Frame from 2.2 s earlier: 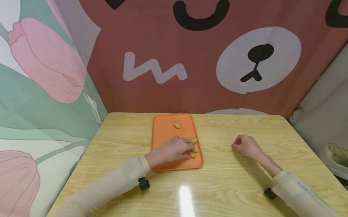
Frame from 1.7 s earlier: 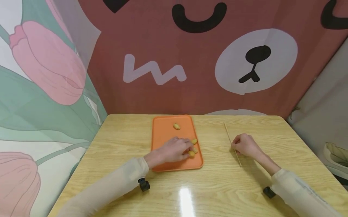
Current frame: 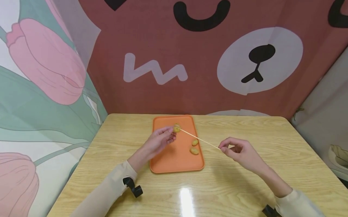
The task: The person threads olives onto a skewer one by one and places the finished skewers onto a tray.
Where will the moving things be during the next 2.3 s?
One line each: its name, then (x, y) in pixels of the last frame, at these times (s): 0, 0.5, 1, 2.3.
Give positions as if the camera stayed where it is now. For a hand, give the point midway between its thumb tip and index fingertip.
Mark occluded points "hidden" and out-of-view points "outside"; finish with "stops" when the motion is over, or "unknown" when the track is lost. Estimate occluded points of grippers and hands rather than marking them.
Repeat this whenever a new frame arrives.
right hand: (223, 149) (223, 150) (224, 151) (216, 152)

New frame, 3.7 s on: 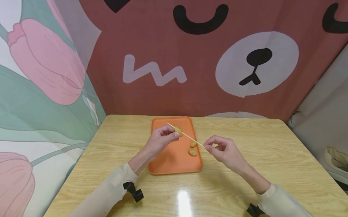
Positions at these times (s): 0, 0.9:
wooden skewer: (193, 139) (188, 130)
yellow-green olive: (179, 133) (191, 134)
left hand: (179, 135) (192, 135)
right hand: (207, 148) (199, 137)

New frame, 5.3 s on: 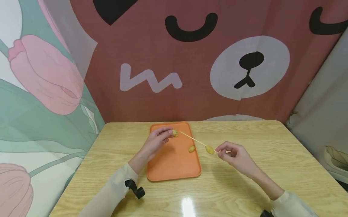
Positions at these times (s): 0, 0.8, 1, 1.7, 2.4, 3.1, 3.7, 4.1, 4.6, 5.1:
wooden skewer: (205, 145) (203, 146) (203, 146) (201, 148) (195, 145) (187, 140) (185, 141) (191, 138) (206, 132) (217, 131)
yellow-green olive: (210, 150) (208, 151) (208, 151) (206, 154) (200, 151) (190, 144) (189, 143) (195, 142) (210, 137) (220, 136)
yellow-green olive: (174, 133) (174, 131) (174, 130) (175, 132) (174, 132) (174, 134) (180, 138) (187, 135) (203, 129) (214, 128)
left hand: (174, 130) (175, 128) (176, 130) (177, 132) (177, 132) (177, 134) (182, 139) (186, 136) (188, 138) (193, 145)
right hand: (219, 154) (218, 155) (218, 155) (217, 160) (209, 156) (197, 149) (196, 148) (202, 147) (217, 142) (231, 140)

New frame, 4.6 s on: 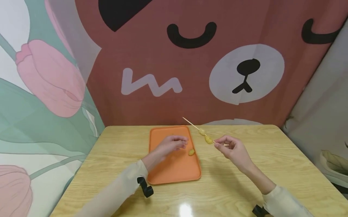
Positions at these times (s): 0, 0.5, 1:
wooden skewer: (206, 134) (216, 134) (222, 134)
yellow-green olive: (209, 140) (219, 138) (224, 139)
yellow-green olive: (202, 132) (213, 130) (219, 131)
left hand: (188, 141) (192, 148) (194, 151)
right hand: (216, 145) (229, 142) (235, 143)

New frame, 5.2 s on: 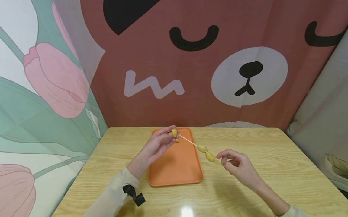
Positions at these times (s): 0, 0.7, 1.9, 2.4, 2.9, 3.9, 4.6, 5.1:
wooden skewer: (204, 150) (205, 150) (204, 151) (203, 152) (201, 155) (200, 156) (199, 157) (207, 150)
yellow-green olive: (203, 148) (203, 148) (201, 149) (200, 151) (197, 154) (196, 155) (196, 155) (203, 147)
yellow-green olive: (175, 133) (175, 133) (175, 133) (176, 133) (179, 136) (184, 145) (187, 148) (195, 140)
left hand: (175, 130) (175, 130) (176, 131) (176, 132) (179, 136) (185, 144) (188, 147) (176, 138)
right hand: (221, 160) (222, 160) (220, 161) (219, 163) (216, 167) (215, 168) (213, 167) (219, 160)

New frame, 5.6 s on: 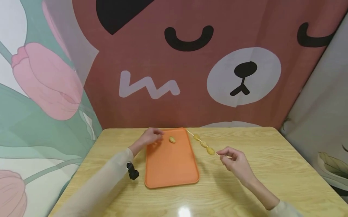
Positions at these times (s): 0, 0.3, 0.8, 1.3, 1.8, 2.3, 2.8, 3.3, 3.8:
yellow-green olive: (197, 137) (201, 136) (203, 135) (202, 136) (199, 137) (195, 139) (192, 140) stops
yellow-green olive: (172, 140) (172, 140) (173, 140) (173, 138) (176, 132) (176, 131) (172, 130) (174, 129) (173, 131)
left hand: (165, 136) (169, 137) (174, 140) (175, 140) (180, 133) (178, 130) (174, 128) (174, 125) (175, 128)

